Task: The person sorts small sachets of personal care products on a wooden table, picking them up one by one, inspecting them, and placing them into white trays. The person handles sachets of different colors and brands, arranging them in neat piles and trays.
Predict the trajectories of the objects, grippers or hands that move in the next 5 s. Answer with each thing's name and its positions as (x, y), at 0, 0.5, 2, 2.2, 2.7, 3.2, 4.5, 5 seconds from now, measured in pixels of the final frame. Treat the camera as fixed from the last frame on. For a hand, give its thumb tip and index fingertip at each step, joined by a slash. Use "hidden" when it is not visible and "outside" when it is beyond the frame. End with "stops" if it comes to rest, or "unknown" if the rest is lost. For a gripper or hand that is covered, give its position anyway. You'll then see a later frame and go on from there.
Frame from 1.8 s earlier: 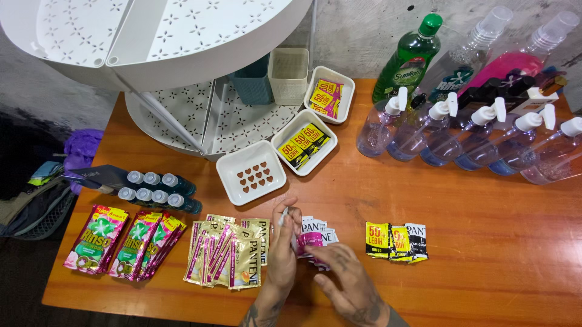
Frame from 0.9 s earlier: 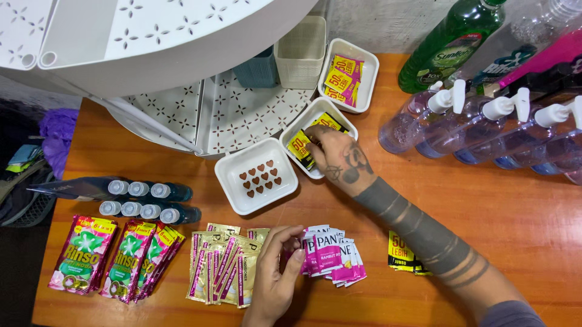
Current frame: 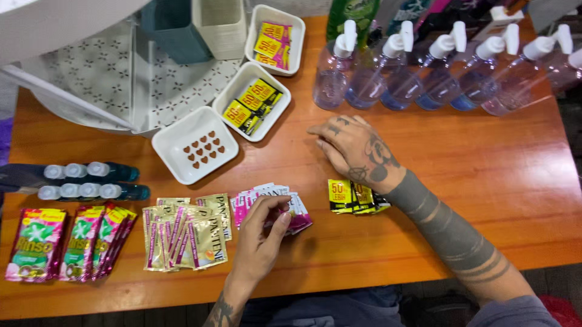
yellow and black sachet: (340, 195) (332, 197) (240, 218) (220, 202) (195, 188) (248, 194) (268, 107) (261, 98)
left hand: (287, 215)/(288, 203) (313, 228)/(312, 214) (232, 191)/(256, 164) (196, 169)/(219, 143) (153, 161)/(184, 139) (232, 171)/(255, 150) (264, 146)/(248, 118) (262, 160)/(253, 133)
right hand: (323, 146)/(314, 132) (332, 209)/(329, 185) (242, 222)/(240, 203) (236, 214)/(245, 181) (218, 254)/(213, 208) (238, 197)/(248, 166) (274, 104)/(275, 95) (262, 100)/(262, 90)

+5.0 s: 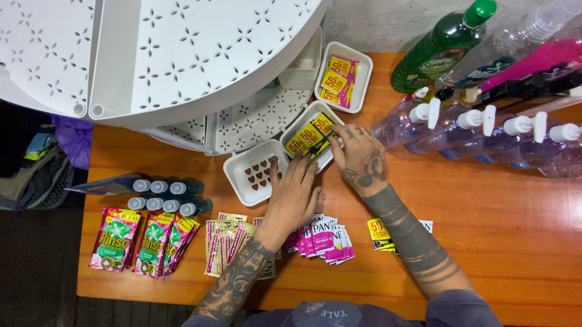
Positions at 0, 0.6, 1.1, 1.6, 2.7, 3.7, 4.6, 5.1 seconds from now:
yellow and black sachet: (379, 233) (381, 221) (360, 240) (277, 210) (288, 233) (287, 226) (282, 222) (345, 157)
left hand: (318, 189)/(313, 162) (367, 247)/(373, 225) (361, 236)/(369, 209) (255, 191)/(292, 189) (250, 209)/(297, 191) (257, 195)/(290, 171) (262, 186)/(285, 170) (320, 165)/(318, 142)
right hand: (331, 139)/(333, 129) (385, 233)/(390, 208) (364, 251)/(362, 233) (287, 280)/(286, 229) (302, 275)/(303, 238) (296, 260)/(298, 222) (292, 264)/(292, 224) (349, 150)/(350, 136)

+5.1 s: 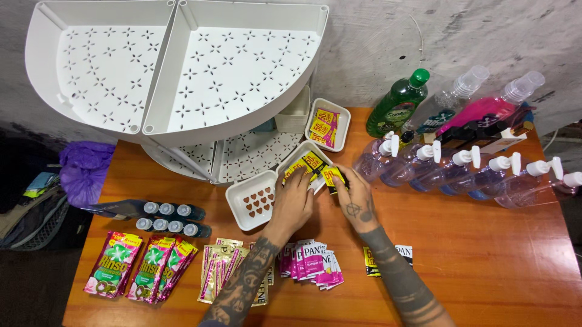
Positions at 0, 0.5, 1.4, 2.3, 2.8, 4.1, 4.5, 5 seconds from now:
yellow and black sachet: (333, 178) (308, 161) (307, 174) stops
yellow and black sachet: (370, 261) (370, 261) (370, 261) (383, 255) (384, 258) (304, 234) (295, 224) (333, 232)
left hand: (313, 191)/(311, 173) (310, 193)/(306, 174) (351, 249)/(356, 230) (375, 268)/(376, 244) (374, 275)/(377, 245) (305, 221)/(314, 200) (283, 211)/(301, 195) (325, 231)/(323, 208)
right hand: (336, 178)/(336, 167) (313, 172)/(312, 159) (390, 228)/(388, 215) (380, 266)/(381, 240) (383, 267)/(383, 239) (312, 242)/(311, 223) (288, 285)/(298, 232) (338, 229)/(334, 222)

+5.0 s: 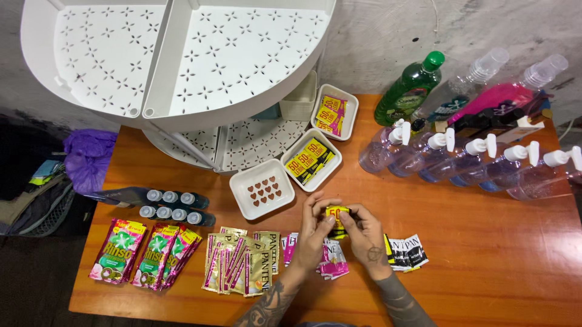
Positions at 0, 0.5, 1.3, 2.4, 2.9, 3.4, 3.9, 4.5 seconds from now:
yellow and black sachet: (336, 219) (295, 201) (316, 166) (314, 161) stops
yellow and black sachet: (388, 249) (388, 249) (388, 249) (388, 249) (388, 249) (379, 244) (330, 245) (306, 225)
left hand: (328, 217)/(326, 194) (282, 190)/(297, 169) (299, 202)/(291, 181) (363, 266)/(362, 246) (377, 279)/(377, 260) (367, 265)/(370, 250) (326, 220)/(341, 197) (282, 211)/(304, 192)
right hand: (341, 215)/(337, 209) (289, 254)/(292, 210) (328, 167)/(327, 161) (405, 231)/(405, 221) (375, 246)/(391, 232) (372, 246)/(386, 234) (329, 233)/(340, 213) (317, 265)/(319, 233)

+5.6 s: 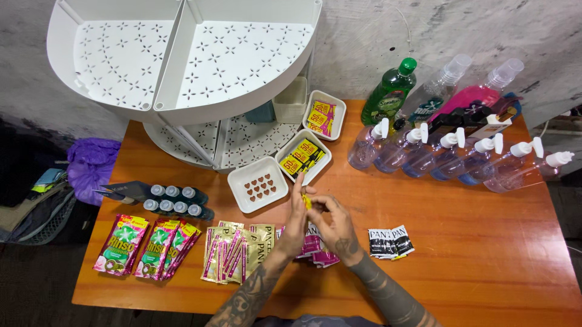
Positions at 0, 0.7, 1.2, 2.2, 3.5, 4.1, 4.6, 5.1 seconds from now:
yellow and black sachet: (306, 201) (294, 151) (293, 151) (299, 156) stops
black and white Pantene sachet: (379, 243) (379, 243) (379, 243) (377, 233) (307, 230) (310, 237) (307, 243) (332, 241)
left hand: (300, 197)/(299, 173) (303, 188)/(291, 166) (301, 186)/(291, 163) (371, 247)/(371, 221) (285, 213)/(300, 195) (305, 220)/(319, 201) (291, 224)/(302, 202) (324, 234)/(327, 232)
right hand: (313, 212)/(314, 202) (301, 147)/(299, 138) (305, 149)/(301, 139) (377, 243)/(386, 224) (313, 256)/(316, 225) (328, 254)/(345, 226) (315, 276)/(315, 239) (337, 241)/(337, 234)

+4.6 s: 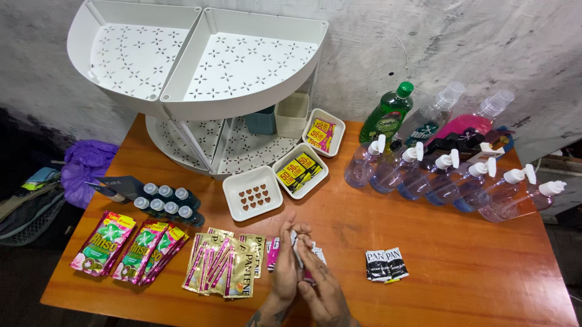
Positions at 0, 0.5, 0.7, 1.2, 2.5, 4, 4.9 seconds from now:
black and white Pantene sachet: (296, 250) (321, 252) (315, 253) (312, 255) (329, 263) (300, 163) (302, 161)
left hand: (282, 231)/(295, 211) (314, 244)/(317, 243) (310, 247)/(311, 247) (308, 249)/(302, 252) (322, 251)/(315, 258) (302, 193)/(295, 172) (303, 194)/(296, 171)
right hand: (301, 284)/(305, 248) (326, 254)/(326, 247) (318, 249)/(321, 250) (321, 241)/(322, 243) (332, 259)/(331, 263) (308, 171)/(306, 160) (303, 184)/(306, 160)

